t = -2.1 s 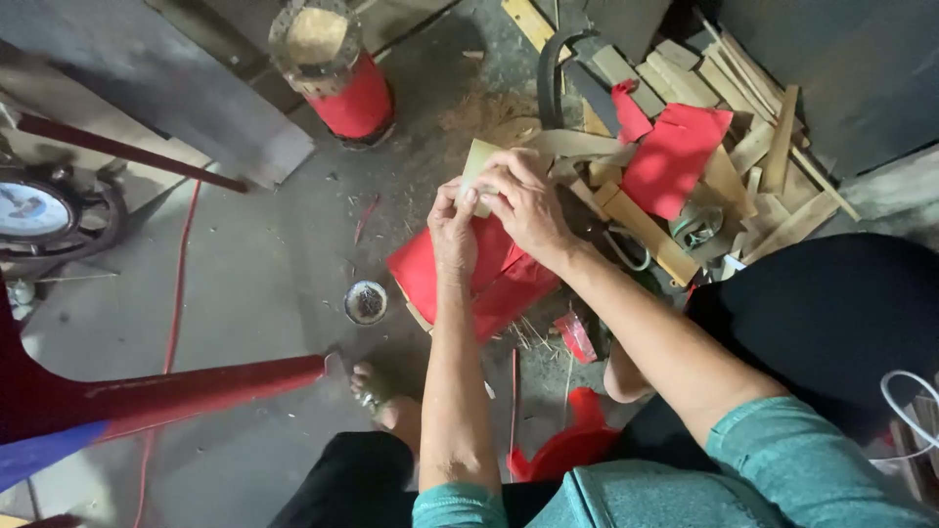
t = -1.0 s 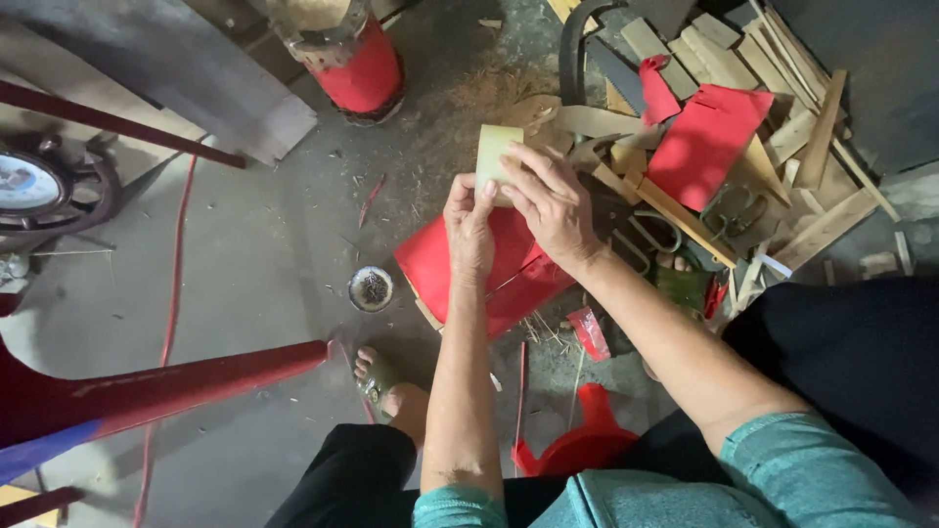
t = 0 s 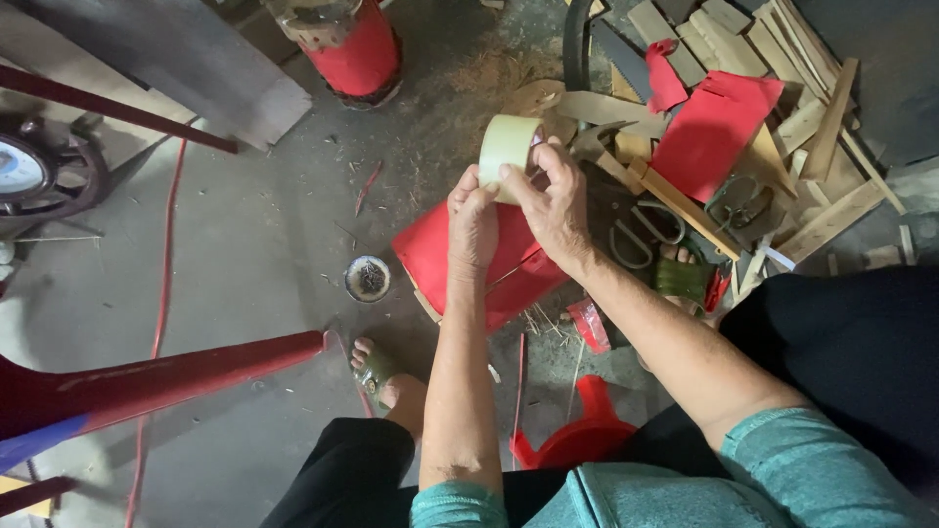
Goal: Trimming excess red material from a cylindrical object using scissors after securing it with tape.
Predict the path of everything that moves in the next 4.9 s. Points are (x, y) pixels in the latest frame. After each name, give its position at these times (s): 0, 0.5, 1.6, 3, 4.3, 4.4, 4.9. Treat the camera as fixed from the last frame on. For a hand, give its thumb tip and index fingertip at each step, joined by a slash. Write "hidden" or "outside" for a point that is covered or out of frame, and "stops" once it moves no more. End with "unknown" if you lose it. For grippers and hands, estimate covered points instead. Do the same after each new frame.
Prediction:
roll of clear packing tape: (509, 154) (505, 161) (500, 159) (505, 177) (511, 179) (511, 182) (483, 145)
left hand: (500, 186)/(495, 187) (494, 182)/(491, 185) (486, 177)/(489, 181) (498, 178)/(505, 167) (494, 173)/(508, 155) (493, 177)/(506, 156) (476, 165)/(487, 143)
right hand: (503, 167)/(524, 177) (502, 166)/(520, 198) (498, 169)/(517, 192) (495, 160)/(482, 158) (496, 159)/(499, 145) (487, 166)/(499, 144) (487, 144)/(490, 144)

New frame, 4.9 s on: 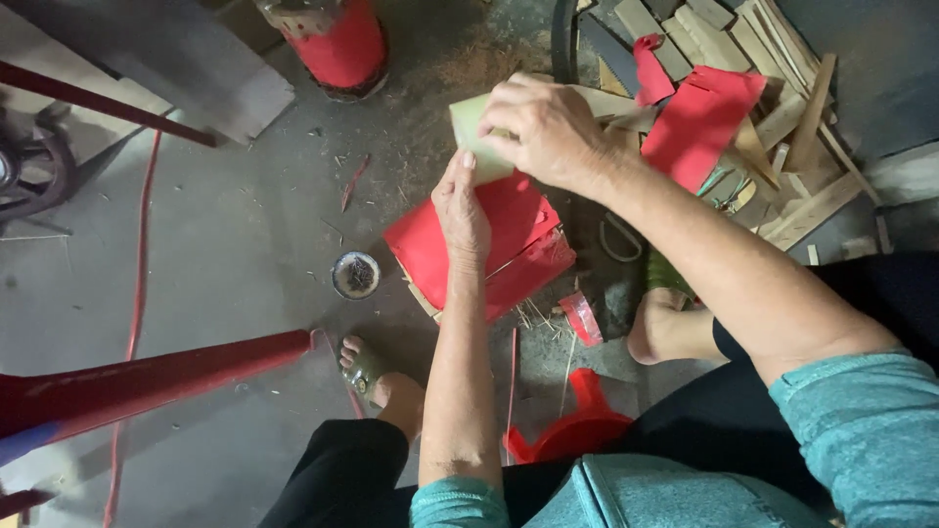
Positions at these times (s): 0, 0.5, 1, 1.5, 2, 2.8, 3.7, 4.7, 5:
roll of clear packing tape: (478, 135) (468, 132) (476, 130) (470, 128) (485, 133) (493, 159) (470, 116) (481, 120) (474, 123)
left hand: (472, 155)/(482, 133) (500, 166)/(484, 136) (498, 163)/(481, 136) (495, 162)/(479, 133) (485, 158)/(477, 133) (469, 170)/(480, 169) (472, 157)/(474, 147) (490, 162)/(484, 152) (482, 160)/(475, 147)
right hand: (483, 133)/(486, 133) (490, 134)/(499, 144) (505, 111)/(507, 120) (475, 132)/(488, 143) (503, 97)/(510, 109) (478, 150)/(457, 110) (496, 134)/(494, 87) (516, 104)/(522, 114) (499, 129)/(499, 114)

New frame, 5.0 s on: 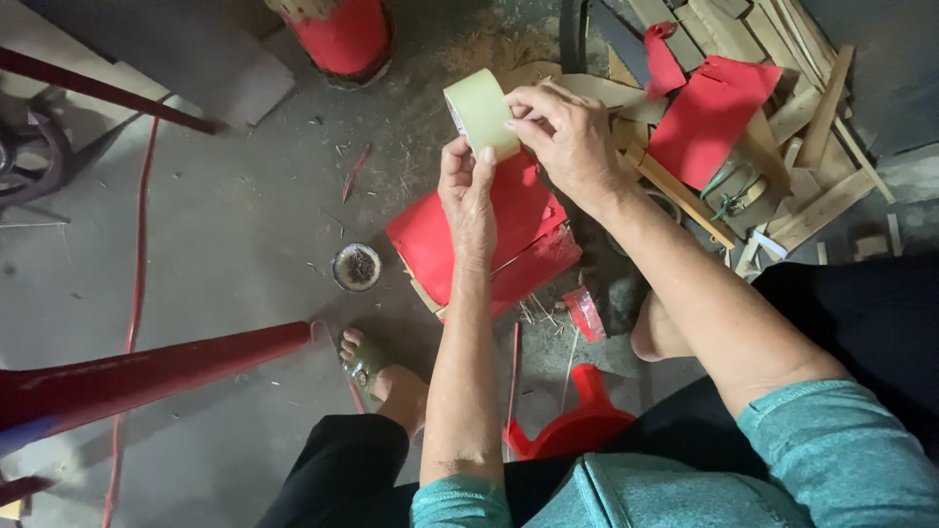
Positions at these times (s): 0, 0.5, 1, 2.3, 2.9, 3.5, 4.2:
right hand: (506, 121)/(506, 106) (510, 114)/(513, 125) (506, 116)/(509, 119) (517, 112)/(523, 123) (530, 108)/(528, 85) (509, 120)/(515, 133) (489, 140)/(506, 99)

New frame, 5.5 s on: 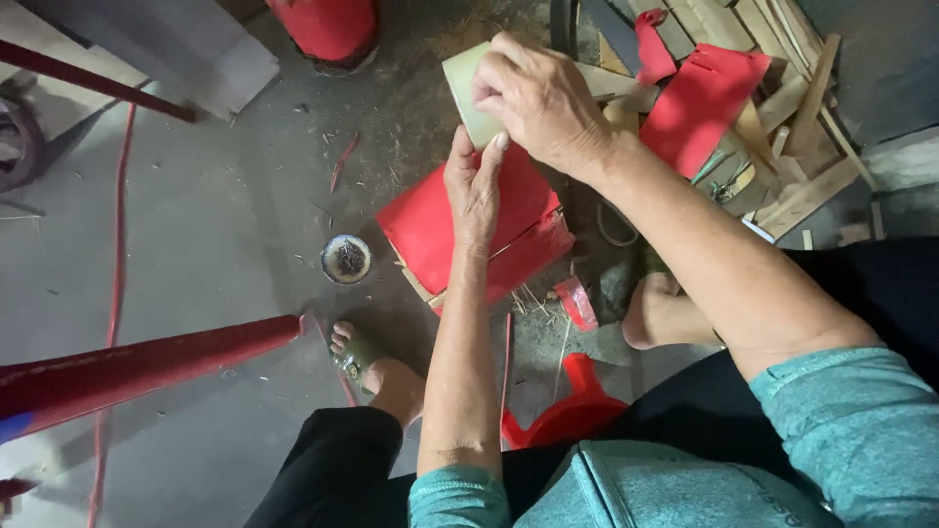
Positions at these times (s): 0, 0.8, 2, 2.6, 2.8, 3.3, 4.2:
roll of clear packing tape: (475, 91) (472, 102) (447, 135) (444, 138) (450, 137) (457, 139) (463, 144)
left hand: (503, 136)/(499, 116) (478, 136)/(456, 171) (494, 128)/(475, 161) (495, 142)/(490, 130) (505, 143)/(499, 136) (507, 146)/(505, 139) (506, 153)/(498, 145)
right hand: (478, 88)/(490, 93) (472, 146)/(484, 151) (561, 114)/(572, 129) (559, 139)/(567, 141) (561, 144)/(565, 149) (573, 142)/(582, 140) (580, 131)/(586, 131)

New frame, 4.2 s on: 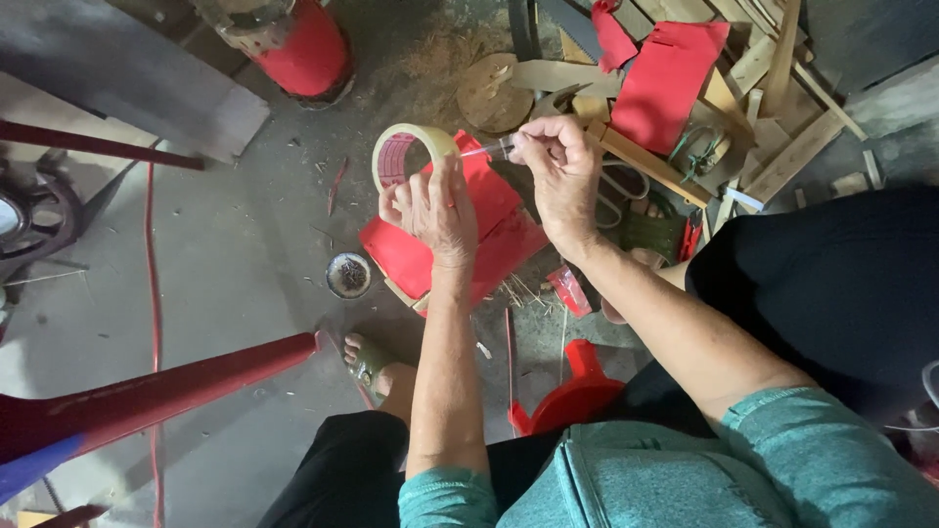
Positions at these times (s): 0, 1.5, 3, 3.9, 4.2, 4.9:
roll of clear packing tape: (414, 161) (347, 174) (386, 192) (411, 173) stops
wooden cylinder loosely wrapped in red material: (481, 230) (449, 227) (463, 218) (483, 240) stops
left hand: (457, 163)/(449, 157) (365, 180)/(357, 181) (401, 197)/(396, 198) (439, 174)/(429, 175) (454, 174)/(425, 172) (449, 180)/(432, 173)
right hand: (516, 134)/(521, 133) (468, 266)/(448, 203) (468, 255)/(468, 250) (486, 176)/(498, 154) (453, 180)/(476, 137) (464, 144)/(476, 148)

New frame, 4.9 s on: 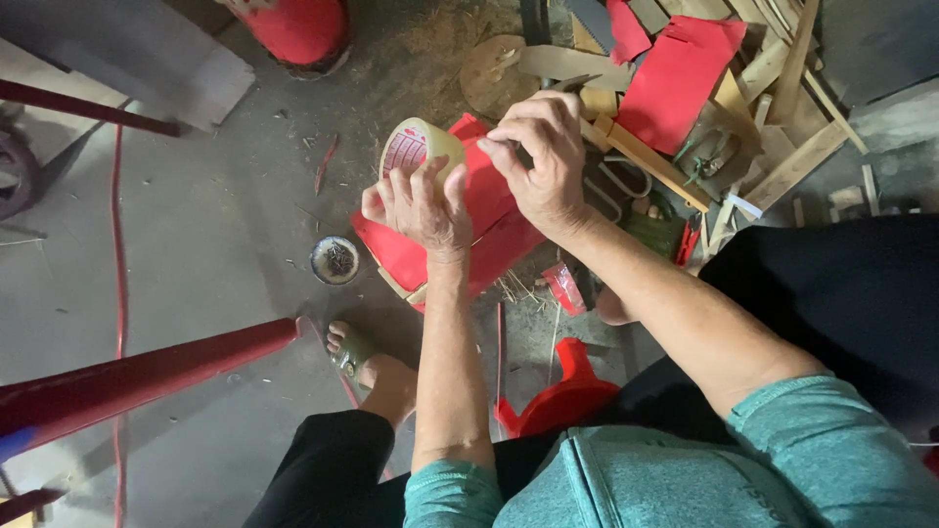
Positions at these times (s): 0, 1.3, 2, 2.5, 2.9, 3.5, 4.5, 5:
roll of clear packing tape: (421, 155) (453, 152) (439, 237) (450, 238) (449, 237) (454, 239) (448, 240) (456, 241)
left hand: (462, 169)/(441, 159) (510, 163)/(518, 159) (474, 187)/(466, 190) (488, 196)/(474, 189) (474, 192)/(469, 192) (483, 199)/(468, 195) (477, 194)/(466, 200) (480, 204)/(469, 197)
right hand: (482, 131)/(495, 135) (547, 166)/(548, 168) (522, 174)/(521, 176) (534, 169)/(530, 170) (535, 174)/(528, 173) (520, 182)/(509, 189) (518, 198)/(510, 186) (508, 194)/(505, 193)

